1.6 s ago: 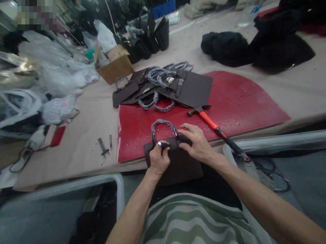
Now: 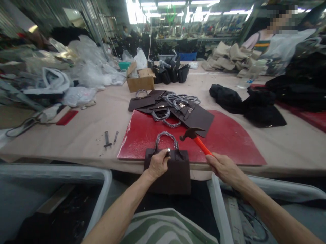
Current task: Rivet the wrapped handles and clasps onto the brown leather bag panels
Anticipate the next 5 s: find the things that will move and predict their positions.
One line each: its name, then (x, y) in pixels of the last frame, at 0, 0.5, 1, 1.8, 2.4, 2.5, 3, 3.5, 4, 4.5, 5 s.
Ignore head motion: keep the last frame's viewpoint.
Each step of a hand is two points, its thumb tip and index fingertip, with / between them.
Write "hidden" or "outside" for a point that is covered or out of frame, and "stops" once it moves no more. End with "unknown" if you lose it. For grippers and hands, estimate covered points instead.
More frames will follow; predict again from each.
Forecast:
claw hammer with orange and black handle: (209, 155) (206, 152) (206, 152) (206, 152) (206, 152) (206, 152) (206, 152) (206, 152) (205, 154) (211, 150) (196, 162)
flat dark metal punch: (168, 152) (168, 154) (137, 147) (97, 138) stops
thin round metal punch: (116, 137) (116, 137) (116, 137) (116, 137) (129, 135) (146, 143) (161, 150) (164, 151) (164, 152) (167, 153) (167, 153)
right hand: (205, 155)/(210, 167) (176, 159)/(177, 145) (172, 161)/(174, 147) (171, 159)/(174, 145) (171, 163)/(173, 148) (171, 163)/(173, 148) (171, 163)/(173, 147) (171, 162)/(174, 147) (204, 156)/(205, 155) (201, 152)/(204, 159) (197, 160)/(200, 168)

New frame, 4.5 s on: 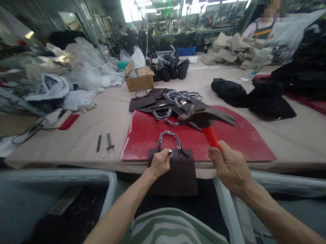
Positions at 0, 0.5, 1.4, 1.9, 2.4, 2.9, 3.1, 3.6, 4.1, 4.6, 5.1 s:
claw hammer with orange and black handle: (217, 149) (201, 162) (206, 147) stops
flat dark metal punch: (99, 143) (99, 143) (99, 143) (99, 143) (99, 143) (99, 143) (99, 143) (107, 141) (118, 139) (160, 147) (161, 152)
thin round metal punch: (170, 153) (170, 153) (167, 152) (115, 136) (118, 141) stops
left hand: (170, 155)/(172, 154) (170, 155)/(172, 155) (167, 152)/(169, 153) (118, 138)/(117, 139) (115, 136)/(115, 138) (106, 138)/(103, 142) (109, 136)/(106, 141) unknown
right hand: (206, 151)/(209, 159) (202, 160)/(206, 168) (171, 165)/(172, 149) (172, 164)/(173, 149) (172, 160)/(173, 148) (172, 158)/(172, 147) (171, 158)/(171, 148) (172, 158)/(172, 147) (172, 163)/(173, 148) stops

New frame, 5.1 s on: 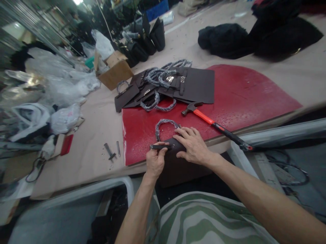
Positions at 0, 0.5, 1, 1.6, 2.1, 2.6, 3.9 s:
claw hammer with orange and black handle: (212, 123) (212, 123) (214, 124) (208, 124) (220, 139) (213, 145) (212, 127)
flat dark metal punch: (159, 146) (164, 145) (166, 145) (166, 144) (167, 145) (168, 146) (127, 139)
left hand: (165, 147)/(165, 144) (168, 146)/(169, 144) (169, 146)/(171, 144) (169, 145)/(171, 141) (170, 145)/(172, 142) (170, 146)/(172, 142) (131, 142)/(131, 141)
right hand: (177, 154)/(173, 137) (177, 154)/(173, 137) (212, 128)/(215, 123) (199, 126)/(207, 133) (205, 139)/(216, 145) (205, 147)/(215, 151) (180, 143)/(181, 130)

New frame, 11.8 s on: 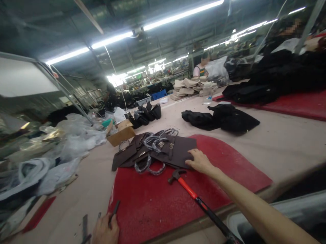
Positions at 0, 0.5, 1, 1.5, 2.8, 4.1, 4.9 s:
flat dark metal punch: (115, 210) (114, 210) (115, 211) (114, 212) (110, 216) stops
brown leather bag panel with metal clasp and wrapped handle: (177, 150) (178, 149) (169, 147) (157, 195) outside outside outside
left hand: (113, 216)/(113, 214) (113, 215)/(112, 214) (113, 217)/(113, 215) (113, 217)/(112, 216) outside/(139, 236) outside/(152, 239) outside
right hand: (187, 160)/(188, 152) (158, 152)/(161, 148) (179, 119)/(178, 120) (170, 144)/(170, 152) (152, 194)/(154, 193) (147, 243)/(143, 218) (150, 231)/(144, 213)

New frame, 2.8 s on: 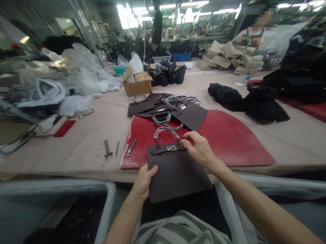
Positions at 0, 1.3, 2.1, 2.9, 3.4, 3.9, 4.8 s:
T-shaped metal punch: (107, 149) (107, 149) (107, 149) (124, 153) (139, 157) (146, 164) (148, 164)
left hand: (161, 166)/(161, 163) (163, 173)/(163, 168) (156, 173)/(155, 176) unknown
right hand: (183, 139)/(183, 139) (161, 169)/(160, 155) (163, 163)/(160, 153) (162, 166)/(159, 153) stops

